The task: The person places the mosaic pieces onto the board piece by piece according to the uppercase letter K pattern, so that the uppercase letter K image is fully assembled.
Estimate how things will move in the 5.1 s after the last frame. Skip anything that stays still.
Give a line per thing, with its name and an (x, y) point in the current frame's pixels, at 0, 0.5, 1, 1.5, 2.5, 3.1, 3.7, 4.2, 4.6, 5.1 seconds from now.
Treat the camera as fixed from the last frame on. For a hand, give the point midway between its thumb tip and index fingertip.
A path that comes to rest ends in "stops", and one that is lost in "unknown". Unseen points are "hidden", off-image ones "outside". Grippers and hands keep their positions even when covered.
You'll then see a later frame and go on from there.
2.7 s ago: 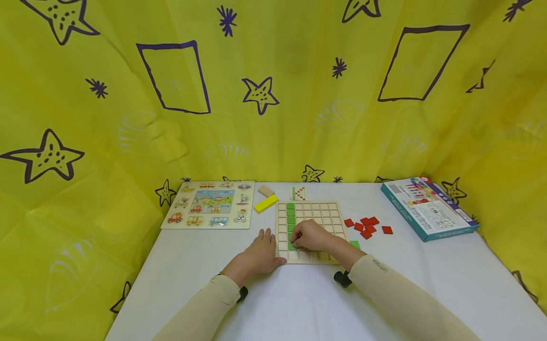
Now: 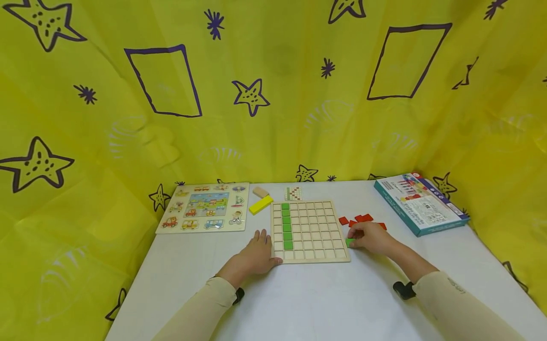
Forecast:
green square mosaic tile: (350, 242) (345, 233) (328, 231) (307, 236) (289, 254) stops
right hand: (353, 243) (349, 233) (331, 230) (312, 235) (291, 253) (291, 255) (308, 237) (340, 219) (347, 220) (347, 221)

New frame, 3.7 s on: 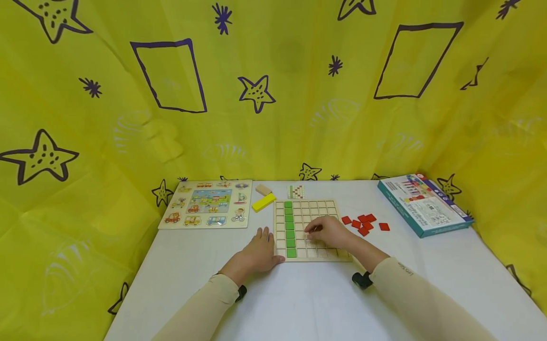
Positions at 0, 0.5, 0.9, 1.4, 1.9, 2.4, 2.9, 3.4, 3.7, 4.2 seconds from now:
red square mosaic tile: (346, 220) (346, 220) (346, 219) (347, 219) (345, 215) (322, 213) (301, 223) stops
right hand: (311, 236) (343, 218) (349, 219) (350, 221) (348, 215) (325, 213) (305, 222) (302, 225) (302, 226) (311, 219)

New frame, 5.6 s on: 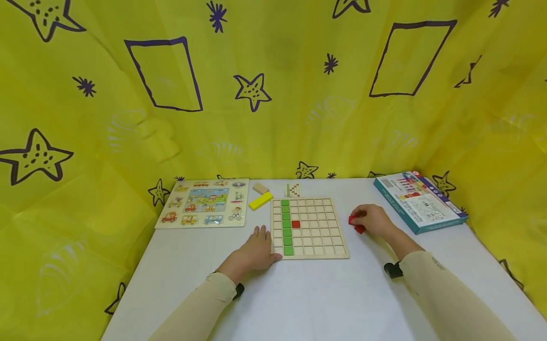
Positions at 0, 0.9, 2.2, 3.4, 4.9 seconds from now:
red square mosaic tile: (352, 220) (318, 213) (304, 215) stops
right hand: (355, 220) (321, 212) (307, 216) (315, 209) (372, 214)

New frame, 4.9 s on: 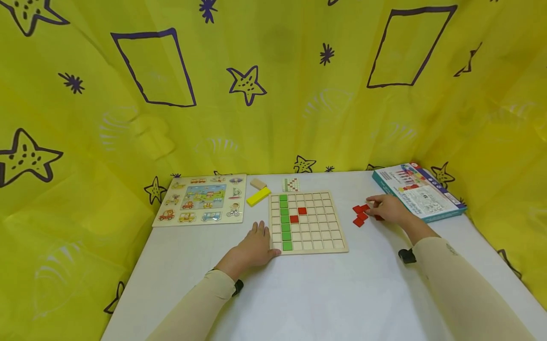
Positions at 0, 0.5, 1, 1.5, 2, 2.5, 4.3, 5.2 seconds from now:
red square mosaic tile: (365, 208) (365, 208) (352, 204) (324, 201) (310, 202) stops
right hand: (371, 207) (371, 209) (358, 203) (329, 199) (316, 200) (314, 203) (373, 207) (377, 214)

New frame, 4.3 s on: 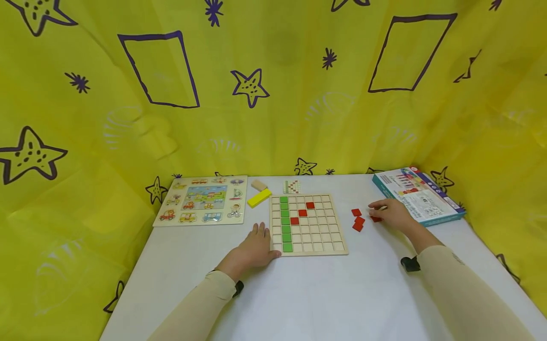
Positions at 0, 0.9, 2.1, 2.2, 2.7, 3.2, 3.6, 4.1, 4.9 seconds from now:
red square mosaic tile: (376, 219) (376, 218) (321, 195) (319, 196) stops
right hand: (373, 210) (377, 217) (324, 194) (322, 194) (320, 197) (319, 197) (319, 196) (318, 198) (357, 205)

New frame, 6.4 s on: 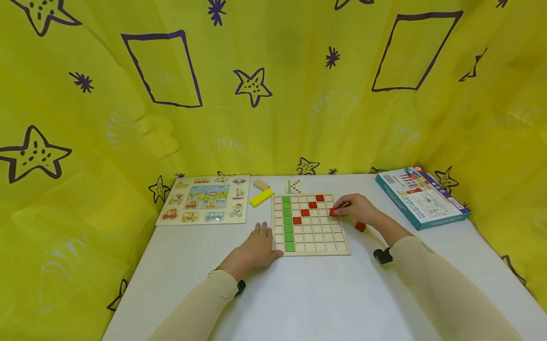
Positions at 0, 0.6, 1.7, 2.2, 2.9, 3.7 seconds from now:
red square mosaic tile: (334, 212) (310, 227) stops
right hand: (338, 212) (314, 225) (311, 227) (338, 213) (365, 219) (362, 216)

